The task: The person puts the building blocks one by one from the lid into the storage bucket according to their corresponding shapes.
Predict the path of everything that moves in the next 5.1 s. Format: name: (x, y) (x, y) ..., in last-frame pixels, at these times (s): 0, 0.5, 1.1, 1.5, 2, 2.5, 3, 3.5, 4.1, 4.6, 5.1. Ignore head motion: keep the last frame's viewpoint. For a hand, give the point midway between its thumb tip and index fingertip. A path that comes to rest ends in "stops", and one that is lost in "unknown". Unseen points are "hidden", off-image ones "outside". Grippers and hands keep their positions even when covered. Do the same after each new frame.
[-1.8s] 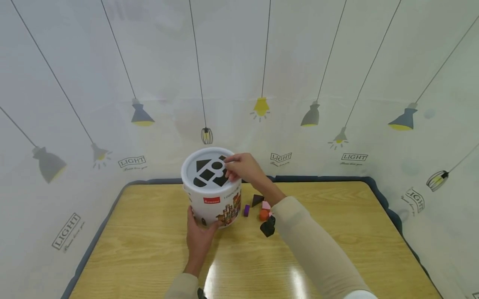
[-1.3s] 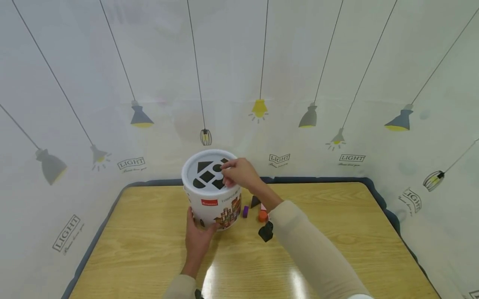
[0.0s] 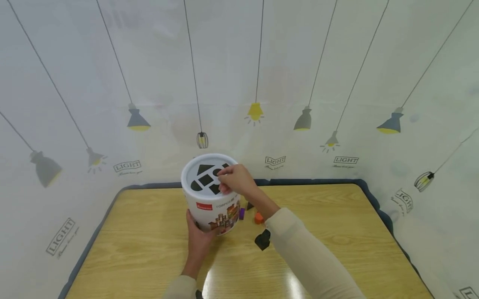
right hand: (220, 175) (224, 173) (243, 169) (252, 175) (259, 187) (262, 197) (263, 206) (262, 213) stops

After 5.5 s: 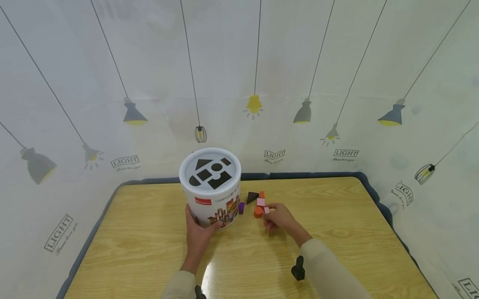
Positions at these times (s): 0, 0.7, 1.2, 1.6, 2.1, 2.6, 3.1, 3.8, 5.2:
narrow pink rectangular block: (266, 210) (263, 202) (257, 195) (254, 190) (250, 186) (247, 183) (245, 179) (244, 171) (226, 172)
right hand: (263, 208) (260, 201) (254, 194) (250, 189) (246, 186) (242, 184) (239, 181) (239, 171) (224, 173)

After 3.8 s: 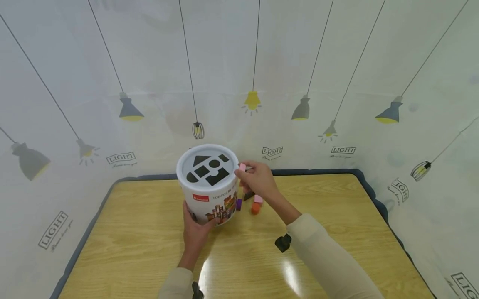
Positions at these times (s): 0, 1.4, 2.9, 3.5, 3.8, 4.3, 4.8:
narrow pink rectangular block: (242, 168) (224, 169) (229, 160) (227, 154) (224, 153) stops
right hand: (237, 168) (222, 170) (227, 162) (225, 156) stops

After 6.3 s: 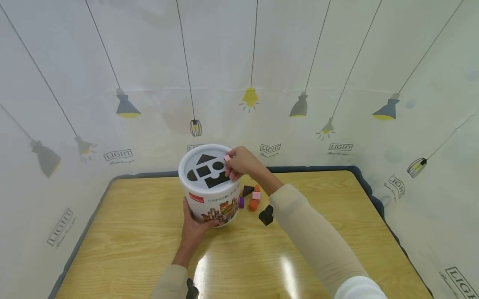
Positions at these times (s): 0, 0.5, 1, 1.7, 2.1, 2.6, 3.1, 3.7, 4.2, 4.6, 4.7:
right hand: (226, 163) (228, 155) (241, 150) (253, 170) (253, 180) (254, 188) (256, 194) stops

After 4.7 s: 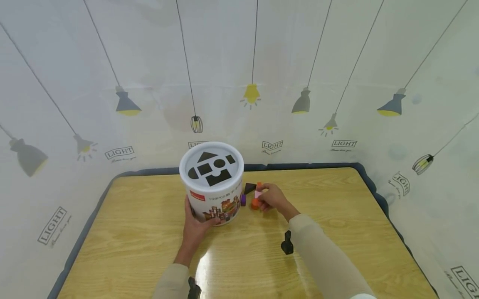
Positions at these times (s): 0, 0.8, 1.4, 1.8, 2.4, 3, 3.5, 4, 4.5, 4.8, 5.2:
pink cube block: (258, 194) (259, 194) (263, 189) (262, 186) (257, 179) (254, 178) (253, 178) (253, 179) (252, 181) stops
right hand: (257, 192) (258, 193) (260, 190) (259, 186) (253, 179) (251, 178) (250, 179) (249, 180) (249, 182) stops

